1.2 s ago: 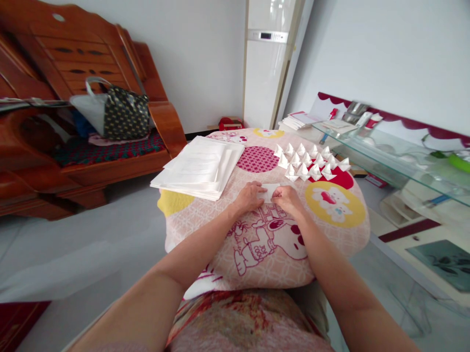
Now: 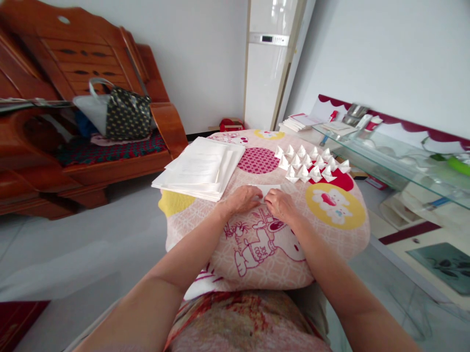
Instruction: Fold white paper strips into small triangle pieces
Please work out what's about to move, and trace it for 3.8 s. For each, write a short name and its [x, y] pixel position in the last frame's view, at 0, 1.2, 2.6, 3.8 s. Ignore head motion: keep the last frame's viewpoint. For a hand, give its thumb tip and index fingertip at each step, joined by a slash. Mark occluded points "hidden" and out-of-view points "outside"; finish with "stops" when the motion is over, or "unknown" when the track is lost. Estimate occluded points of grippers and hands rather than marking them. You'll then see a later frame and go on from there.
small white folded paper: [266, 190] [267, 188] [271, 197] [270, 200]
left hand: [257, 201]/[261, 199] [261, 195]/[262, 197] [260, 207]/[261, 212] [259, 198]/[260, 188]
right hand: [266, 200]/[265, 205] [270, 195]/[266, 198] [278, 212]/[274, 217] [278, 204]/[277, 207]

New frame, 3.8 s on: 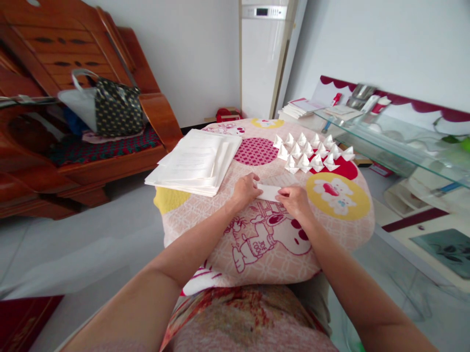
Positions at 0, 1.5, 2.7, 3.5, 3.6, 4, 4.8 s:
left hand: [258, 191]/[258, 181] [258, 190]/[260, 182] [265, 197]/[274, 195] [265, 197]/[274, 193] [266, 197]/[274, 193] [259, 198]/[272, 193] [256, 196]/[271, 193]

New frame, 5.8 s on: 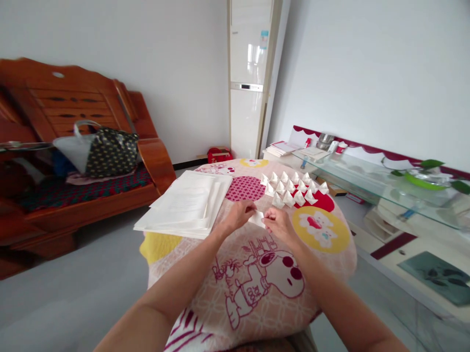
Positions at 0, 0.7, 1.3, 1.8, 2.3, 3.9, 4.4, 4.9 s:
small white folded paper: [258, 219] [252, 212] [258, 215] [255, 220] stops
left hand: [251, 212]/[254, 212] [245, 214]/[255, 203] [248, 219]/[253, 222] [240, 226]/[252, 229] [243, 226]/[252, 231] [248, 219]/[247, 219] stops
right hand: [264, 221]/[265, 221] [254, 213]/[254, 209] [265, 213]/[265, 211] [266, 224]/[260, 219] [262, 229]/[253, 232] unknown

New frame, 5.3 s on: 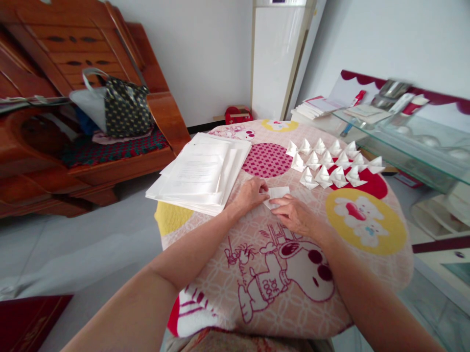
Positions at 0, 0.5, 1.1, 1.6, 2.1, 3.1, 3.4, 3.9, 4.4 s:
left hand: [265, 195]/[266, 191] [264, 200]/[271, 187] [250, 192]/[267, 186] [259, 196]/[268, 195] [259, 196]/[268, 198] [265, 211]/[272, 215] [265, 213]/[271, 218] [264, 214]/[274, 216] [265, 217]/[274, 218]
right hand: [280, 214]/[277, 226] [279, 214]/[277, 226] [280, 214]/[279, 226] [274, 211]/[268, 214] [279, 212]/[278, 222] [286, 203]/[283, 208] [279, 198]/[279, 205] stops

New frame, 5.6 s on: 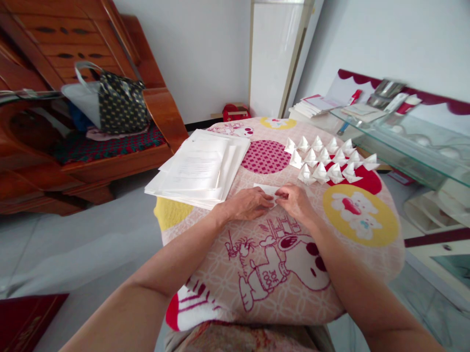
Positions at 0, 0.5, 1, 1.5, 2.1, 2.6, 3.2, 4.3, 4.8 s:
left hand: [265, 212]/[273, 212] [265, 212]/[271, 212] [265, 213]/[274, 210] [265, 214]/[273, 213] [267, 215]/[275, 209] [267, 216]/[275, 209] [267, 214]/[275, 207] [264, 197]/[264, 201] [264, 200]/[267, 201]
right hand: [279, 199]/[275, 199] [284, 198]/[281, 196] [289, 193]/[283, 194] [286, 193]/[281, 192] [285, 191]/[281, 196] [282, 191]/[278, 190] [281, 191]/[280, 197] [277, 199]/[271, 206] [279, 202]/[273, 208]

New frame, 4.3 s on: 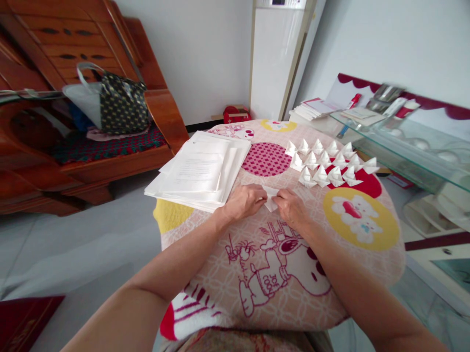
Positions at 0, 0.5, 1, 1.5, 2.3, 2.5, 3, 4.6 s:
left hand: [265, 200]/[265, 203] [265, 203]/[267, 204] [266, 206]/[271, 201] [266, 206]/[269, 204] [261, 201]/[260, 202] [256, 198]/[253, 202] [264, 193]/[264, 194] [262, 189]/[269, 182]
right hand: [277, 202]/[271, 208] [279, 204]/[273, 211] [283, 193]/[280, 195] [279, 197]/[279, 199] [280, 199]/[280, 201] [281, 199]/[280, 201] [283, 200]/[281, 201] [287, 193]/[285, 191]

